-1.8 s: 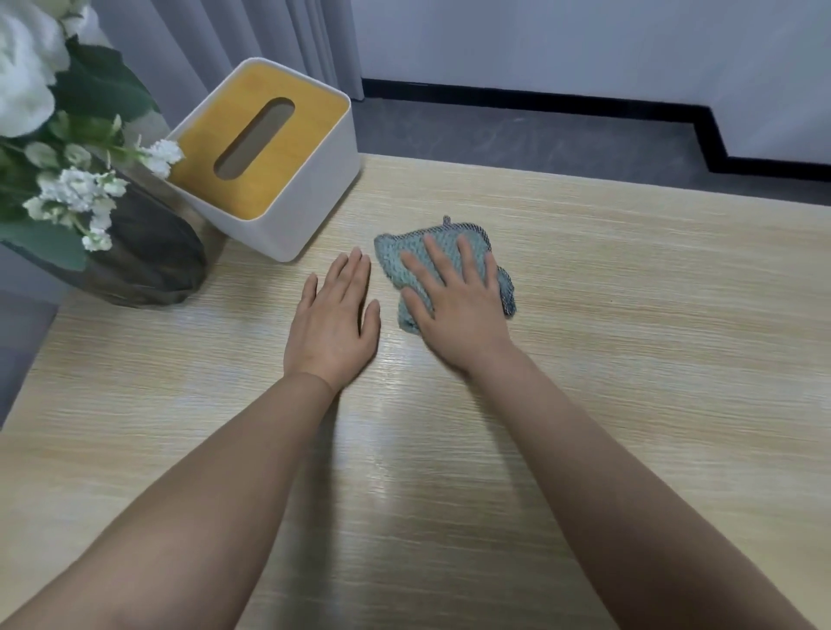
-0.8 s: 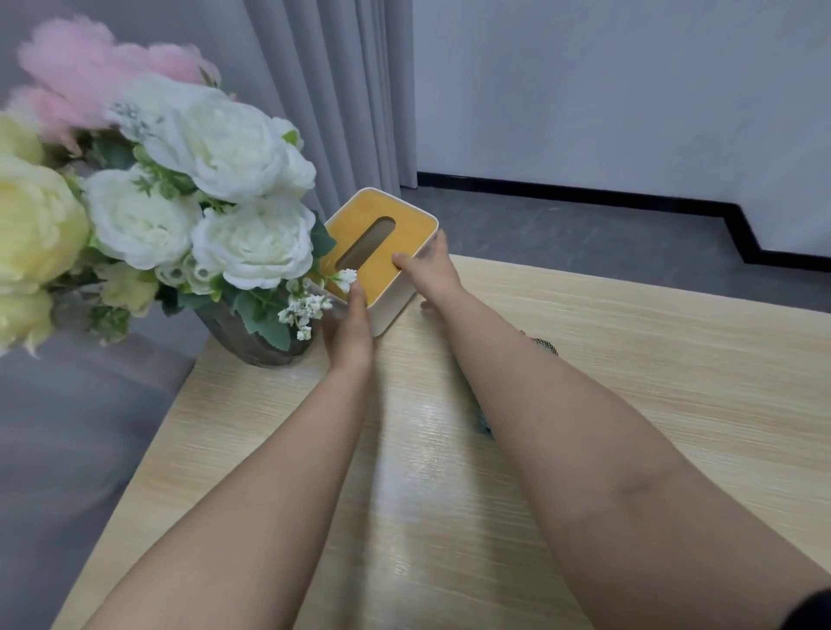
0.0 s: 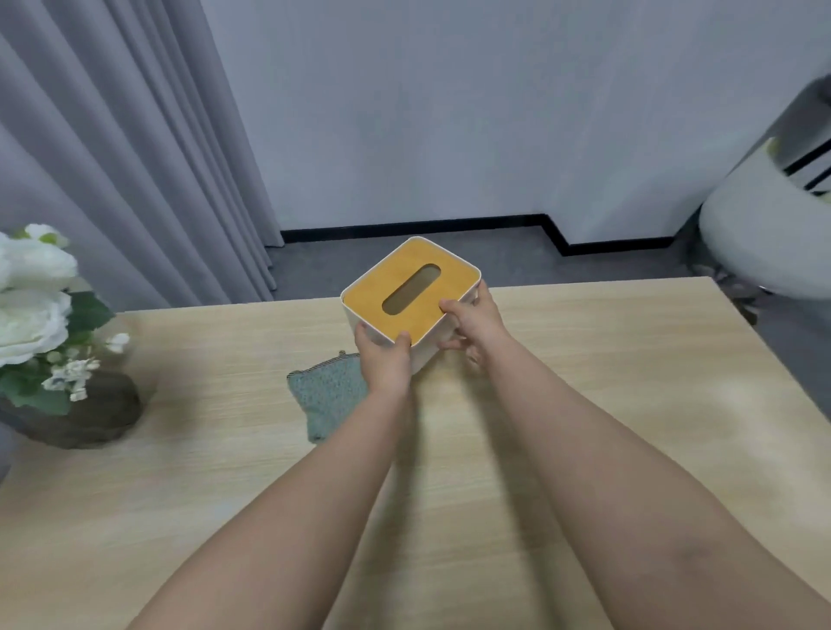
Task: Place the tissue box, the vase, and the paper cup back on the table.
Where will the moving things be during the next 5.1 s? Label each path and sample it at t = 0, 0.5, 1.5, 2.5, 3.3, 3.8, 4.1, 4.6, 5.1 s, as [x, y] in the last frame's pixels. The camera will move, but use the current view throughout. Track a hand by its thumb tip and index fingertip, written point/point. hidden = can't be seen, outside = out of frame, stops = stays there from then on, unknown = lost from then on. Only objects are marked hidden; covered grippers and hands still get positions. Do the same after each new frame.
white tissue box with yellow lid: [412, 301] [525, 329] [544, 345] [535, 344] stops
glass vase with flowers: [52, 370] [52, 370] [52, 370] [95, 317] [241, 308] [572, 346] [699, 387] [755, 411] [791, 440]
left hand: [406, 332]/[365, 317] [531, 358]/[487, 340] [463, 384]/[421, 360] [59, 448]/outside [244, 440]/[195, 392] [585, 492]/[532, 419] [705, 520]/[645, 439] [735, 525]/[697, 450] [661, 499]/[632, 424]
right hand: [439, 303]/[454, 282] [562, 335]/[579, 315] [537, 323]/[567, 296] outside/[84, 354] [170, 407]/[232, 351] [562, 450]/[588, 407] [695, 475]/[720, 437] [728, 479]/[752, 451] [724, 521]/[793, 492]

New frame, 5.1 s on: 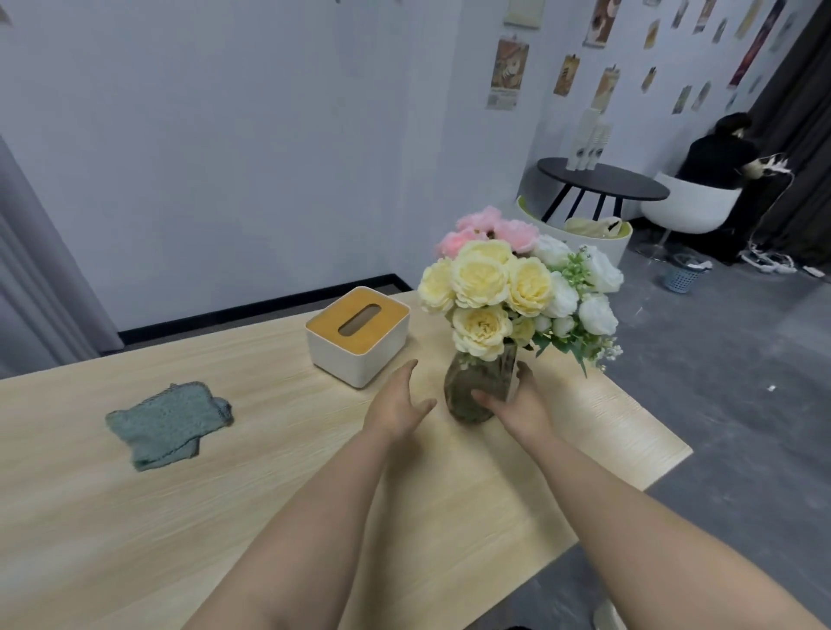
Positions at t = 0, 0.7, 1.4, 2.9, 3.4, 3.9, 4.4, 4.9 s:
white lidded paper cup: outside outside outside [132, 349] [344, 400] [373, 413] [374, 413] [386, 422]
left hand: [437, 397]/[412, 355] outside outside [94, 363]/[75, 337] [332, 415]/[310, 387] [367, 425]/[343, 395] [361, 430]/[325, 400] [256, 437]/[231, 410]
right hand: [474, 393]/[513, 365] [117, 359]/[180, 317] outside [101, 317]/[143, 311] [345, 370]/[367, 365] [382, 385]/[397, 381] [387, 378]/[410, 376] [241, 371]/[255, 338]

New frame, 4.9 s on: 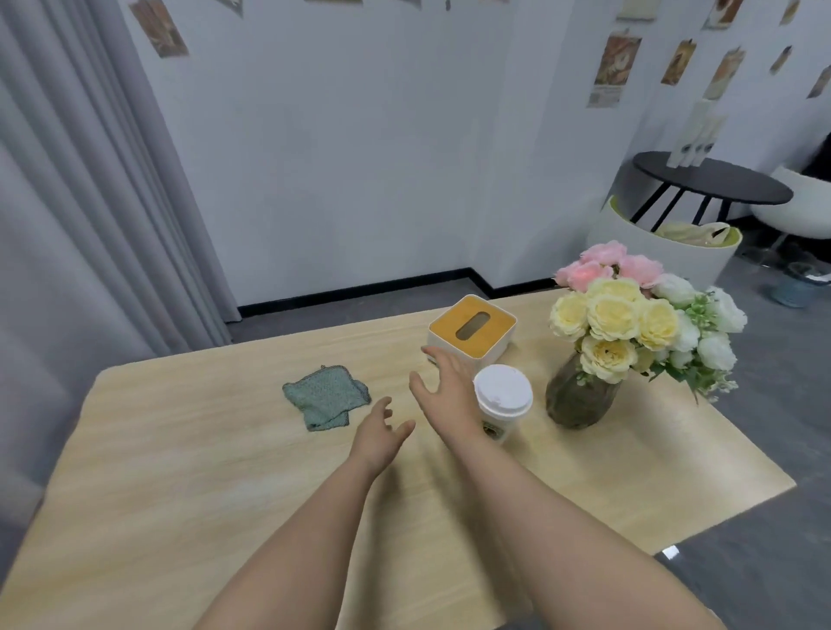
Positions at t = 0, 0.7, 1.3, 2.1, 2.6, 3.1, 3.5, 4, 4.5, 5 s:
grey-green cleaning cloth: [326, 396] [318, 388] [330, 394] [290, 372] [235, 361] [212, 393] [244, 357] [214, 443] [220, 410] [248, 404]
left hand: [414, 420]/[388, 396] [192, 463]/[178, 447] [170, 427]/[164, 404] [172, 428]/[166, 408] [172, 430]/[168, 412] [172, 433]/[168, 414] [170, 429]/[167, 412] [169, 430]/[167, 409] [152, 495]/[149, 473] [148, 500]/[147, 475]
right hand: [415, 371]/[421, 346] [291, 409]/[303, 390] [295, 394]/[320, 373] [261, 378]/[276, 360] [208, 372]/[214, 354] [188, 418]/[182, 403] [218, 368]/[223, 351] [196, 476]/[182, 457] [193, 432]/[196, 412] [226, 426]/[225, 406]

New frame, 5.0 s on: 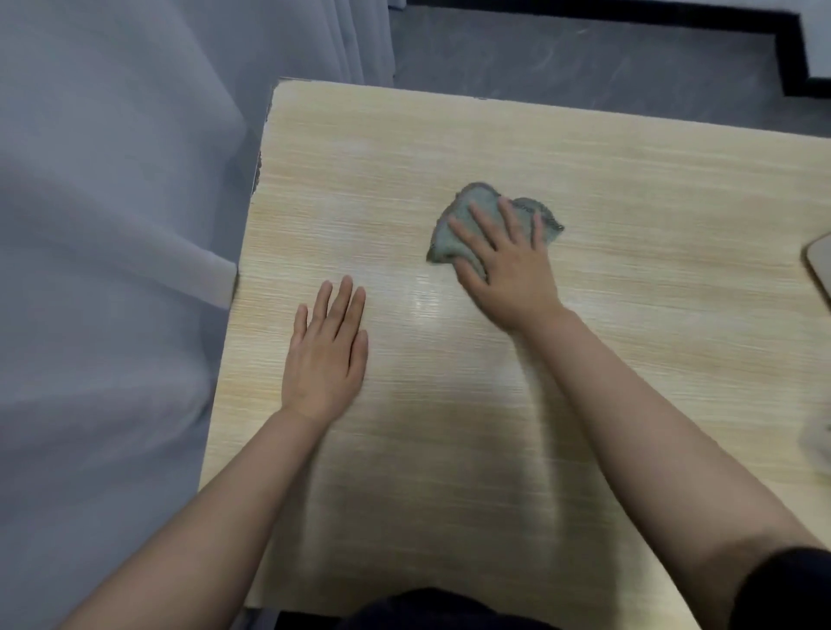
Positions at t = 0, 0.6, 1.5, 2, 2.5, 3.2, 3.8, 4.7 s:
grey-green cleaning cloth: [492, 230] [399, 435] [417, 479] [430, 483] [493, 478] [330, 532] [291, 537] [296, 519]
left hand: [360, 330]/[353, 288] [343, 380]/[341, 332] [312, 496]/[318, 445] [317, 538]/[317, 474] [304, 545]/[309, 491] [262, 565]/[270, 510] [194, 611]/[195, 541] [338, 554]/[343, 490]
right hand: [458, 256]/[455, 217] [383, 484]/[356, 445] [396, 521]/[379, 476] [388, 525]/[392, 461] [450, 509]/[458, 442] [287, 582]/[292, 517] [251, 596]/[247, 539] [427, 483]/[430, 428]

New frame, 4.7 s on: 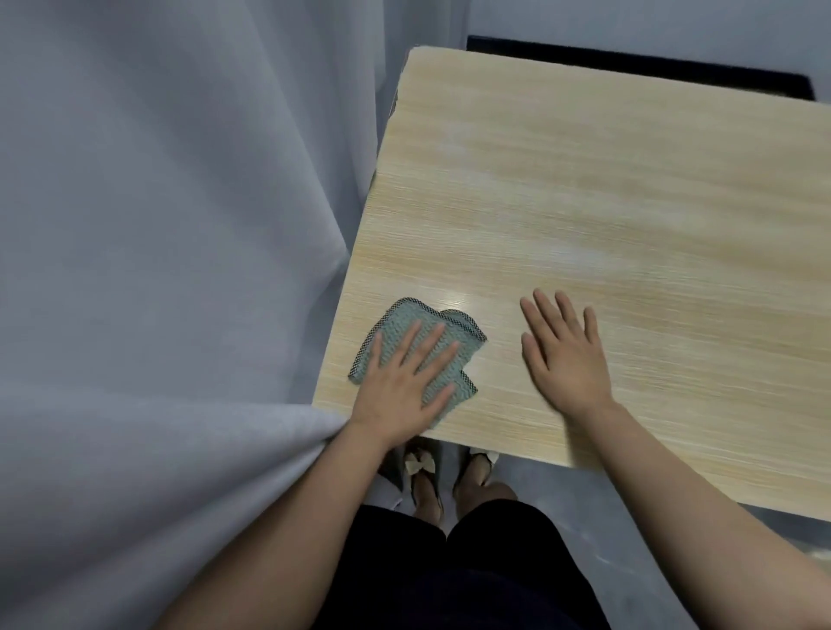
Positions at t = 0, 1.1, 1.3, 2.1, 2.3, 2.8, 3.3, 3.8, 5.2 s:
grey-green cleaning cloth: [415, 353] [433, 290] [473, 292] [478, 210] [418, 193] [435, 220] [425, 227] [483, 128] [456, 105]
left hand: [452, 379]/[453, 337] [472, 307]/[463, 268] [506, 310]/[506, 270] [515, 221]/[503, 188] [449, 199]/[432, 171] [469, 234]/[456, 205] [459, 244]/[439, 211] [520, 133]/[504, 102] [487, 112]/[475, 86]
right hand: [527, 333]/[526, 299] [530, 335]/[526, 302] [530, 336]/[526, 303] [555, 176]/[562, 148] [554, 172]/[561, 144] [551, 173]/[560, 146] [552, 174]/[560, 147] [551, 173]/[559, 151] [550, 177]/[557, 154]

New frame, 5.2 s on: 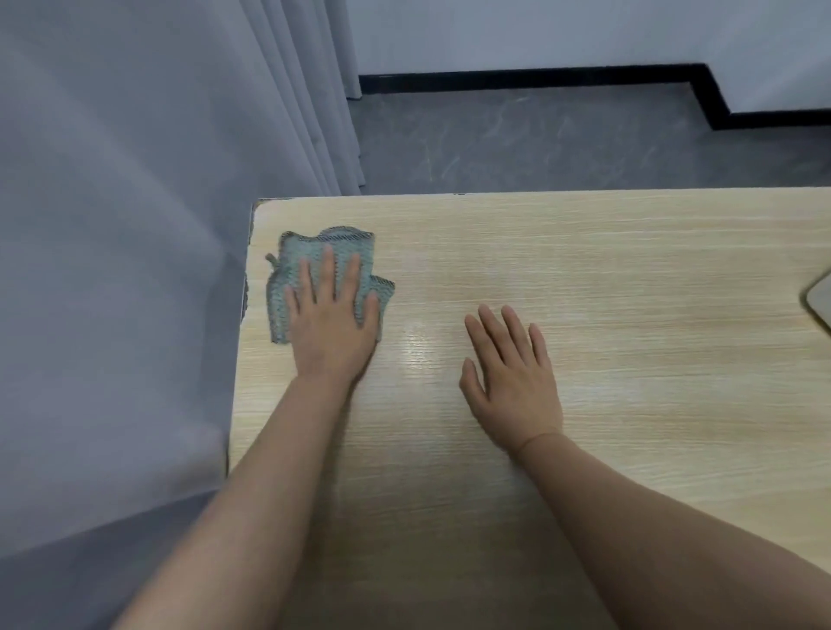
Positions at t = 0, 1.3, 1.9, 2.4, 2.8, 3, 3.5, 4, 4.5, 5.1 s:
grey-green cleaning cloth: [327, 284] [291, 374] [277, 421] [344, 497] [362, 504] [354, 506] [354, 502] [515, 605] hidden hidden
left hand: [369, 288]/[348, 249] [338, 374]/[307, 332] [323, 426]/[293, 380] [406, 504]/[361, 447] [445, 554]/[395, 475] [424, 566]/[397, 487] [380, 554]/[378, 513] [481, 582]/[486, 549] unknown
right hand: [468, 360]/[472, 317] [469, 360]/[473, 314] [477, 357]/[472, 316] [475, 357]/[471, 315] [432, 452]/[408, 424] [426, 493]/[387, 457] [420, 507]/[410, 495] [589, 556]/[570, 521] unknown

